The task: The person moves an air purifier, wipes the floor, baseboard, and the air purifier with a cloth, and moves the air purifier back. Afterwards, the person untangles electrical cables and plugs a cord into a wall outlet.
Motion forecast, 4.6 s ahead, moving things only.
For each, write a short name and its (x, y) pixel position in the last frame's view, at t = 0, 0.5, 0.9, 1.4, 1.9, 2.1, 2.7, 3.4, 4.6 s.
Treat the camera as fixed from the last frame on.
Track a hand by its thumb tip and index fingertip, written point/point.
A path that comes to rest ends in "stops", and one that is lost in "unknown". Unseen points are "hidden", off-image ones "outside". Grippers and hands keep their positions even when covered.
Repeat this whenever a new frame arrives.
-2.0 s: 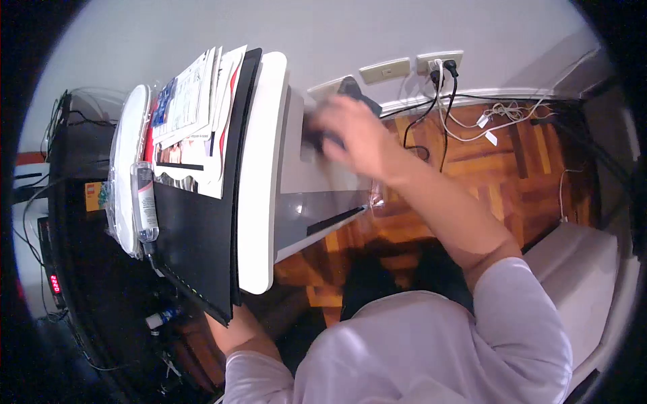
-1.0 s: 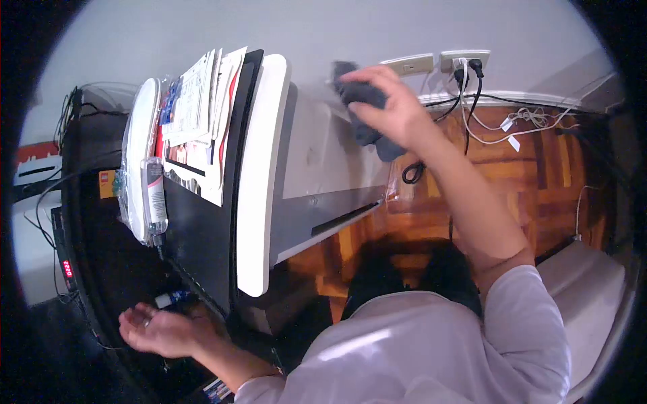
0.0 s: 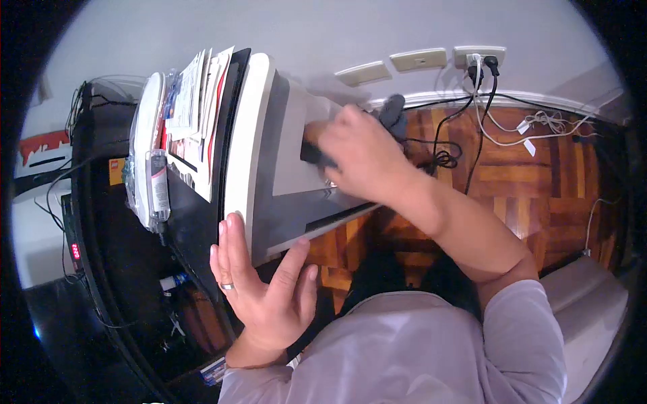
dark gray cloth: (389, 119) (346, 125) (388, 98) (390, 110) (413, 159) (404, 175) (400, 189) (408, 183) (315, 150)
left hand: (303, 267)/(300, 240) (310, 270)/(304, 245) (310, 273)/(305, 250) (301, 236)/(289, 191) (432, 222)/(447, 175) (405, 180)/(410, 156) (369, 182)/(346, 160) (345, 172)/(363, 160) (270, 216)/(276, 180)
right hand: (335, 164)/(315, 138) (343, 128)/(342, 96) (347, 155)/(320, 143) (336, 160)/(322, 148) (453, 133)/(399, 128) (463, 160)/(438, 158) (469, 200)/(456, 177) (460, 165)/(437, 160) (341, 178)/(338, 158)

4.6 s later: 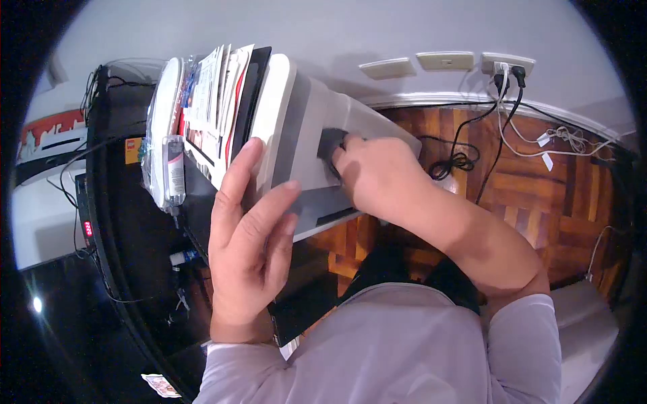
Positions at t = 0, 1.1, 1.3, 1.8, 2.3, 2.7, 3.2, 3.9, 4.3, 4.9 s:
dark gray cloth: (332, 146) (363, 129) (376, 125) (366, 147) (407, 122) (375, 154) (386, 156) (403, 161) (408, 135) (365, 111)
left hand: (282, 214)/(289, 184) (292, 211)/(309, 184) (286, 213)/(307, 187) (328, 341)/(334, 337) (320, 277)/(331, 273) (294, 261)/(302, 255) (288, 235)/(291, 225) unknown
right hand: (354, 176)/(353, 156) (370, 157)/(371, 150) (380, 145)/(387, 115) (342, 175)/(341, 146) (385, 136)/(387, 127) (350, 179)/(354, 158) (374, 172)/(383, 149) (392, 167)/(395, 162) (404, 127)/(401, 124) (362, 131)/(347, 120)

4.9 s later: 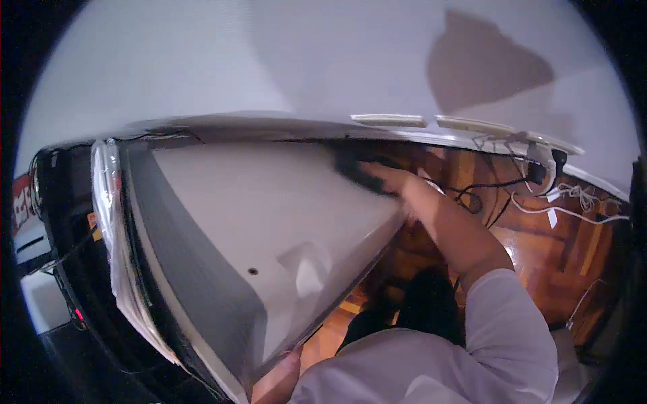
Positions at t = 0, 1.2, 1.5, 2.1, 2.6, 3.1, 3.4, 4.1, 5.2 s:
dark gray cloth: (356, 170) (223, 219) (377, 194) (406, 183) (249, 146) (410, 181) (392, 230) (386, 251) (380, 266)
white and gray air purifier: (263, 237) (263, 237) (263, 237) (263, 237) (263, 237) (263, 237) (263, 237) (345, 241) (306, 229)
left hand: (279, 318)/(290, 305) (381, 334)/(393, 321) (372, 318)/(386, 291) (387, 323)/(386, 290) (381, 310)/(393, 286) (381, 307)/(401, 279) (385, 314)/(412, 288) (302, 332)/(303, 324) (220, 213)/(231, 203)
right hand: (351, 196)/(334, 182) (277, 241)/(239, 210) (372, 202)/(360, 184) (401, 190)/(395, 176) (266, 169)/(251, 160) (408, 197)/(402, 188) (363, 262)/(354, 241) (382, 239)/(375, 232) (388, 231)/(389, 216)

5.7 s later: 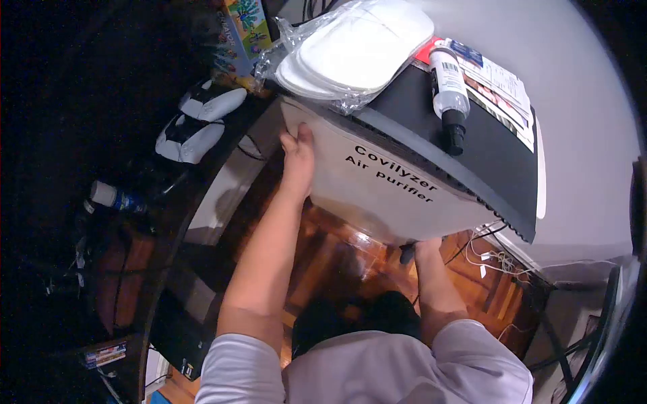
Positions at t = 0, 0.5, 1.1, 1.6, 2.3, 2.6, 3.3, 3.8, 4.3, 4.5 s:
dark gray cloth: (407, 252) hidden hidden hidden (402, 249) (402, 249) (402, 249) (403, 249) (394, 248) (394, 248)
white and gray air purifier: (389, 187) hidden hidden hidden (380, 171) (381, 171) (384, 173) (382, 172) (377, 188) (363, 195)
clear spray bottle with black cap: (449, 91) (449, 91) (465, 63) (228, 262) (134, 195) (133, 203) (128, 204) (131, 211) stops
left hand: (301, 124)/(289, 124) (398, 153)/(386, 99) (412, 144)/(421, 92) (216, 281)/(195, 258) (116, 182)/(98, 173) (121, 187)/(107, 175) (118, 195)/(106, 184) (91, 212)/(77, 204) (282, 173)/(290, 160) (269, 146)/(289, 143)

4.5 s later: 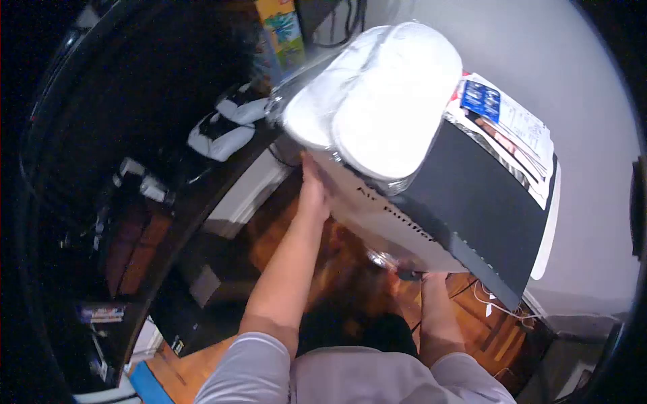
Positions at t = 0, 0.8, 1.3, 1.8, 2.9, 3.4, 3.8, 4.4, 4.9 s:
dark gray cloth: (409, 274) (408, 272) (412, 272) (505, 292) (508, 282) (468, 295) (486, 287) (444, 268) (439, 246)
white and gray air purifier: (389, 217) (385, 225) (387, 216) (404, 216) (425, 203) stops
white slippers in plastic wrap: (379, 99) (379, 99) (379, 99) (394, 80) (392, 86) stops
black folder: (480, 207) (480, 207) (480, 207) (480, 207) (480, 207) (501, 205) (497, 210) (445, 181) (445, 181)
left hand: (304, 155)/(324, 154) (305, 147)/(321, 146) (303, 148)/(306, 146) (392, 153)/(368, 96) (515, 167)/(528, 147) (463, 272)/(514, 225) (499, 259)/(523, 209) (388, 302)/(395, 289) (312, 340)/(315, 331)
right hand: (446, 244)/(439, 237) (441, 244)/(436, 238) (443, 241)/(440, 237) (514, 266)/(531, 256) (516, 265)/(530, 247) (464, 281)/(488, 245) (496, 269)/(537, 233) (462, 261)/(464, 255) (437, 242)/(444, 235)

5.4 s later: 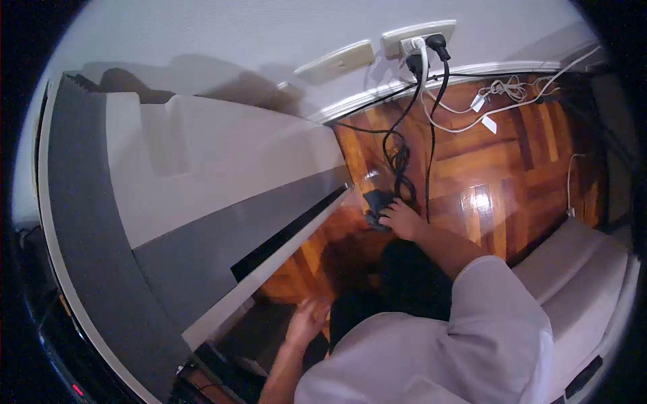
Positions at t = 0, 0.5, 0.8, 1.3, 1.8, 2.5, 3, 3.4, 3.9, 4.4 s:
dark gray cloth: (379, 207) (456, 177) (420, 164) (389, 149) (407, 120) (403, 166) (408, 143) (403, 144) (395, 190) (395, 186)
bundled black power cord: (400, 170) (390, 163) (387, 161) (383, 176) (358, 184) (353, 178) (366, 161) (392, 130) (400, 142) (400, 142)
left hand: (328, 310)/(325, 300) (390, 160)/(366, 148) (398, 173)/(382, 163) (388, 184)/(379, 169) (363, 194)/(358, 183) (358, 189)/(353, 187) (368, 162)/(362, 164) (387, 125)/(383, 126) (374, 233)/(363, 201) (380, 243)/(357, 206)
right hand: (393, 228)/(381, 217) (457, 191)/(465, 163) (421, 173)/(433, 146) (401, 157)/(387, 143) (406, 128)/(396, 110) (382, 184)/(375, 177) (415, 167)/(404, 156) (403, 148)/(399, 138) (406, 210)/(393, 203) (405, 207)/(393, 201)

